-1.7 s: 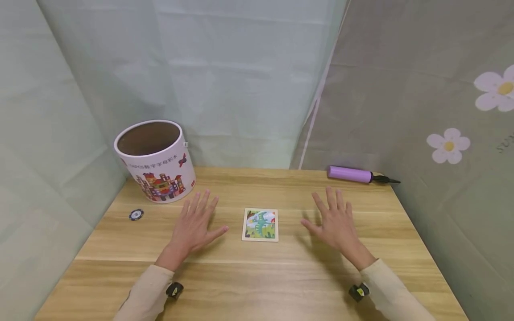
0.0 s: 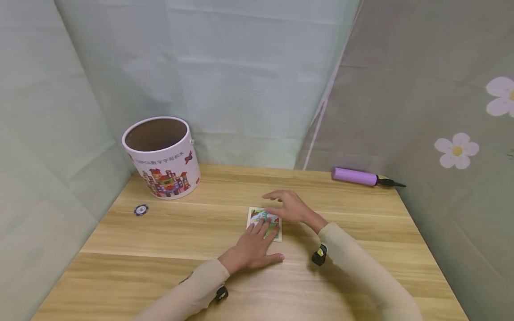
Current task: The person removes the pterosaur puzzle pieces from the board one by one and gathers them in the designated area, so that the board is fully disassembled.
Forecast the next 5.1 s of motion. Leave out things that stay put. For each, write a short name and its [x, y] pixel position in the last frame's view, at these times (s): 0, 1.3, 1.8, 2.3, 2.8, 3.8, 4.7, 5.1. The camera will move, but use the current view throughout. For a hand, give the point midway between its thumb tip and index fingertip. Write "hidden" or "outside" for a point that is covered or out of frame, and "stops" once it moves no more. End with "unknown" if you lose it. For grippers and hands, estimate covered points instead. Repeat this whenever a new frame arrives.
brown, green and white corner puzzle piece: [256, 213] [256, 213] [256, 213] [256, 212] [254, 212] [280, 205] [299, 210] [299, 210]
right hand: [255, 203] [244, 214] [244, 214] [245, 211] [244, 211] [272, 200] [290, 205] [289, 206]

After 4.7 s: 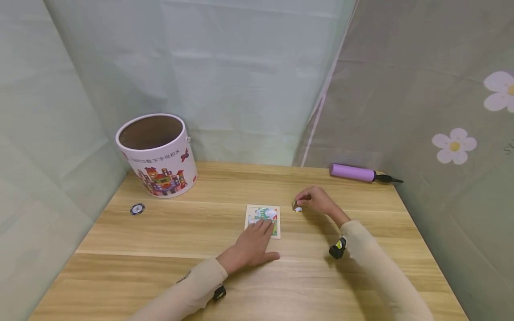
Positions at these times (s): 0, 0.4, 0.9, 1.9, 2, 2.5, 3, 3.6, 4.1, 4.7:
teal and white edge puzzle piece: [263, 211] [263, 211] [263, 211] [263, 211] [263, 211] [263, 211] [263, 211] [262, 212] [262, 212] [273, 206]
right hand: [288, 203] [287, 204] [287, 202] [257, 205] [254, 206] [247, 211] [247, 213] [249, 210] [250, 209] [261, 201]

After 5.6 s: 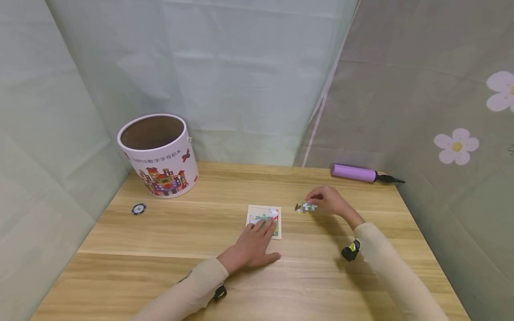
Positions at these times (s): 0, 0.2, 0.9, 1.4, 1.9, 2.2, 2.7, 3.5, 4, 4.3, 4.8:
white corner puzzle piece with red mark: [274, 213] [274, 213] [274, 213] [274, 213] [274, 213] [274, 213] [274, 213] [273, 214] [272, 213] [273, 212] [283, 206]
right hand: [299, 202] [301, 203] [302, 206] [297, 202] [281, 202] [271, 205] [262, 210] [260, 217] [262, 209] [263, 208] [273, 201]

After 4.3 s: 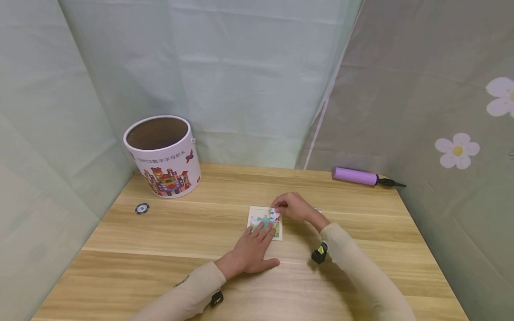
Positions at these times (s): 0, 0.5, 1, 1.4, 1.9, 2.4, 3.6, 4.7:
white corner puzzle piece with red mark: [275, 213] [284, 207] [306, 209] [324, 211] [327, 213] [328, 214] hidden [328, 213]
right hand: [264, 209] [274, 202] [298, 204] [315, 205] [319, 208] [318, 209] [278, 207] [245, 218]

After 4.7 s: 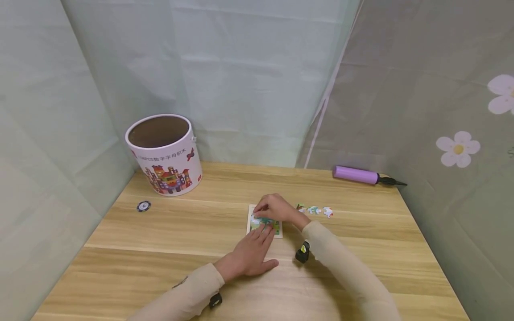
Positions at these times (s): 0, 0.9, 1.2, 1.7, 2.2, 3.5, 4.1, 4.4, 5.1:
pale blue edge puzzle piece: [255, 220] [255, 218] [255, 218] [255, 218] [265, 211] [301, 219] stops
right hand: [245, 216] [244, 218] [244, 218] [244, 216] [254, 209] [291, 215] [291, 217] [290, 215] [274, 211]

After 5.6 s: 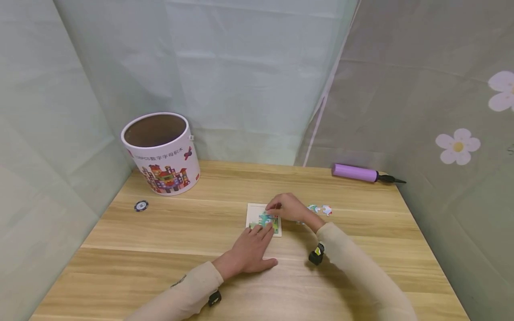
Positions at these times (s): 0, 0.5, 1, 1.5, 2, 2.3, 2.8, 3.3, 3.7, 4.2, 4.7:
teal pterosaur body puzzle piece: [264, 219] [264, 219] [264, 220] [264, 219] [263, 217] [272, 212] [297, 211] [312, 216] [316, 221] stops
right hand: [258, 213] [254, 215] [255, 217] [255, 216] [255, 211] [266, 204] [290, 205] [305, 209] [308, 216] [308, 217] [306, 212]

